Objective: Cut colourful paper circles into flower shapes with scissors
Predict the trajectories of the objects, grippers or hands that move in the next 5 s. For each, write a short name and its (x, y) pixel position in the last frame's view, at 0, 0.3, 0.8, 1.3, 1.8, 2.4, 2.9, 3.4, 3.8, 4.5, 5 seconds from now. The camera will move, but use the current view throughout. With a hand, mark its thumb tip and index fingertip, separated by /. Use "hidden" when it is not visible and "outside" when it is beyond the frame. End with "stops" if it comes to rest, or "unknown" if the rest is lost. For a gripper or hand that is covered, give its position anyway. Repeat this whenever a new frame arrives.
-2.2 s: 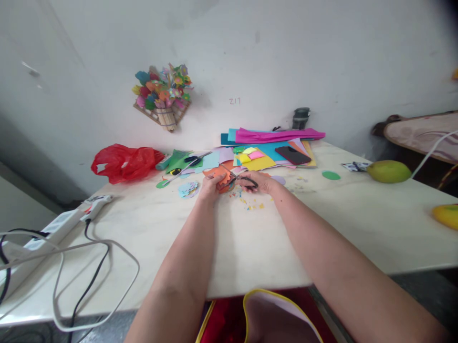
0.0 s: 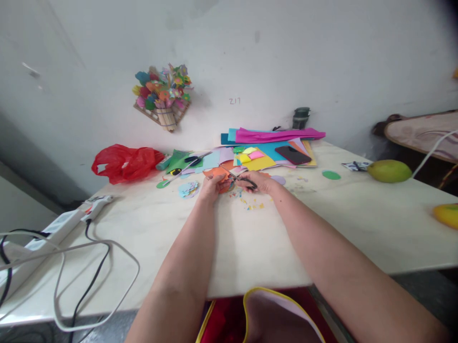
black-handled scissors: (238, 179) (238, 179) (239, 179) (238, 179) (238, 180) (239, 178) (238, 178) (240, 176) (243, 172) (241, 165) (241, 165)
left hand: (227, 174)/(224, 174) (226, 174)/(224, 174) (226, 174)/(224, 174) (226, 174)/(224, 174) (227, 173)/(223, 174) (227, 173)/(224, 176) (229, 170)/(224, 174) (230, 174)/(224, 176) (232, 176)/(226, 177) (235, 179)/(229, 181) (235, 179)/(229, 181)
right hand: (233, 186)/(240, 186) (234, 185)/(240, 186) (232, 186)/(240, 187) (233, 184)/(239, 186) (232, 185)/(238, 186) (232, 182)/(237, 184) (232, 182)/(240, 185) (233, 182)/(240, 184) (234, 179)/(238, 175) (237, 175)/(238, 168) (236, 175)/(237, 169)

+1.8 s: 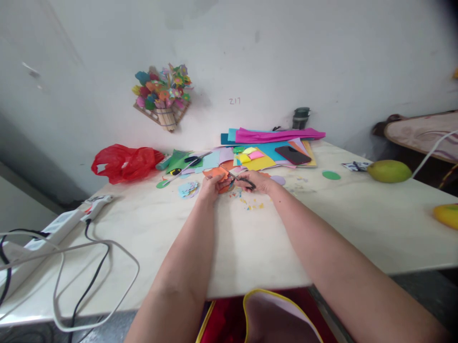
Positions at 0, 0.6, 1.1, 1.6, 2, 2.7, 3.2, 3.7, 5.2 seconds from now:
black-handled scissors: (238, 180) (239, 178) (238, 178) (240, 176) (243, 172) (241, 165) stops
left hand: (226, 173)/(223, 174) (227, 174)/(223, 176) (229, 171)/(224, 174) (230, 174)/(224, 176) (232, 176)/(226, 177) (235, 179)/(229, 181) (235, 180)/(229, 181) (235, 179)/(229, 180) (232, 175)/(228, 177)
right hand: (232, 185)/(238, 186) (232, 183)/(236, 184) (232, 183)/(240, 185) (233, 182)/(240, 184) (233, 179)/(238, 175) (236, 175)/(237, 168) (236, 175)/(237, 169) (236, 175)/(238, 168) (233, 171)/(239, 165)

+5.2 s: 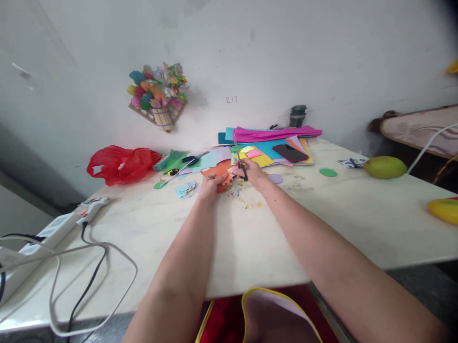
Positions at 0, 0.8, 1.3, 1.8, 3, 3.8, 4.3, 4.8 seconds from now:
black-handled scissors: (240, 162) (235, 176) stops
right hand: (230, 170)/(236, 164) (227, 182)/(236, 184) stops

